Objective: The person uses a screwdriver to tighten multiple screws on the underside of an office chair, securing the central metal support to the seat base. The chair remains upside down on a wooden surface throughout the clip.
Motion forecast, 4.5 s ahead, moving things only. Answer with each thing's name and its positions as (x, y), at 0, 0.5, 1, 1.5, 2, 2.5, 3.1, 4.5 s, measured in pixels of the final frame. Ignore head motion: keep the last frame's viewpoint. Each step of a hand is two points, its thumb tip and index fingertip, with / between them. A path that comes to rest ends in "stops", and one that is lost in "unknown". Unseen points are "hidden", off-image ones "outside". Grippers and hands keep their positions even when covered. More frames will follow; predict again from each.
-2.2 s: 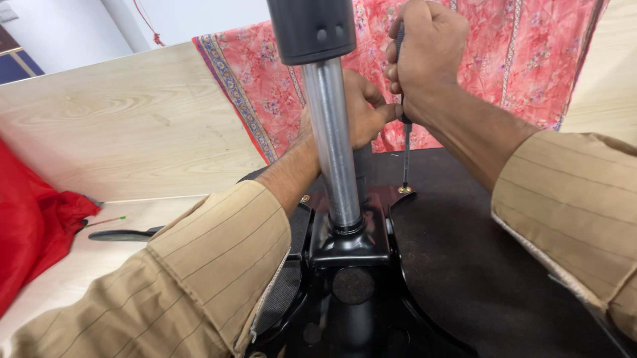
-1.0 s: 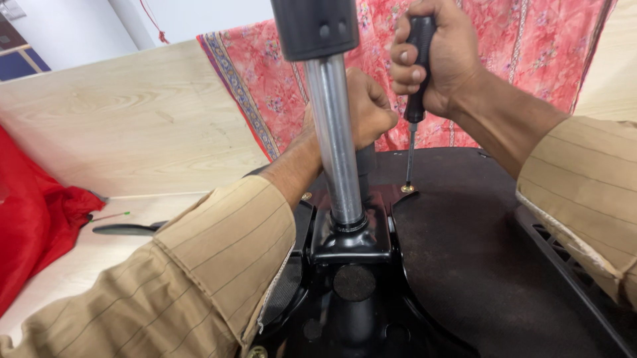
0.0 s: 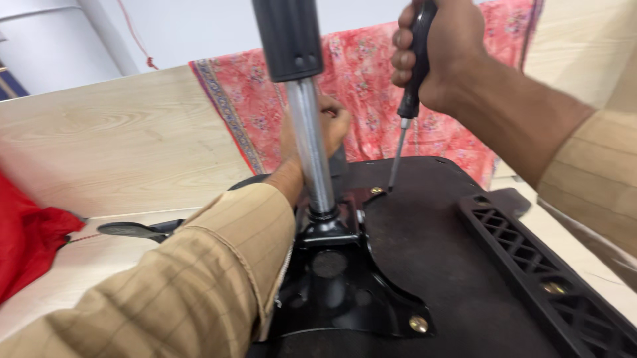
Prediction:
black-handled screwdriver: (410, 99) (459, 169) (457, 196) (455, 191) (456, 187) (440, 192) (445, 200) (443, 200)
left hand: (345, 109)/(342, 110) (346, 124)/(346, 120) (353, 121)/(335, 133) (355, 116)/(338, 126) (353, 118)/(336, 126) (352, 117)/(336, 128) (345, 121)/(332, 131) (342, 126)/(334, 131)
right hand: outside/(413, 22) (469, 12)/(451, 56) (463, 39)/(453, 84) (468, 29)/(449, 80) (473, 26)/(455, 73) (464, 18)/(437, 97) (485, 18)/(445, 81) (466, 43)/(472, 124)

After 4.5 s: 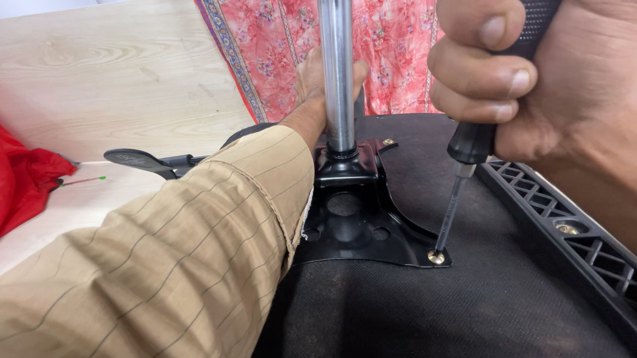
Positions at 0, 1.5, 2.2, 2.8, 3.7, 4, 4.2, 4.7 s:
black-handled screwdriver: (478, 124) (461, 124) (281, 122) (195, 163) (218, 156) (230, 157) (228, 152) (234, 149)
left hand: (357, 65)/(345, 73) (362, 74)/(351, 58) (357, 75)/(350, 68) (346, 92)/(344, 70) (332, 85)/(329, 70) (329, 84)/(328, 70) (329, 84)/(328, 71) (324, 84)/(326, 74)
right hand: outside/(529, 28) outside outside outside outside/(160, 2) outside/(181, 6) outside/(176, 7) outside

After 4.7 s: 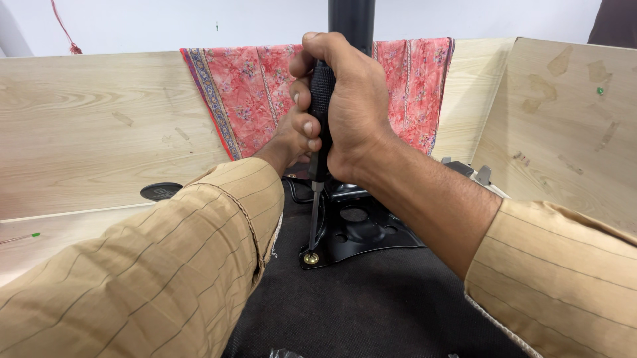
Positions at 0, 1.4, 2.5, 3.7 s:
black-handled screwdriver: (320, 159) (324, 163) (323, 162) (303, 155)
left hand: (317, 127)/(316, 119) (319, 108)/(324, 113) (329, 109)/(334, 113) (341, 100)/(338, 93)
right hand: (312, 36)/(300, 70) (317, 45)/(312, 90) (322, 42)/(312, 86) (300, 33)/(289, 76)

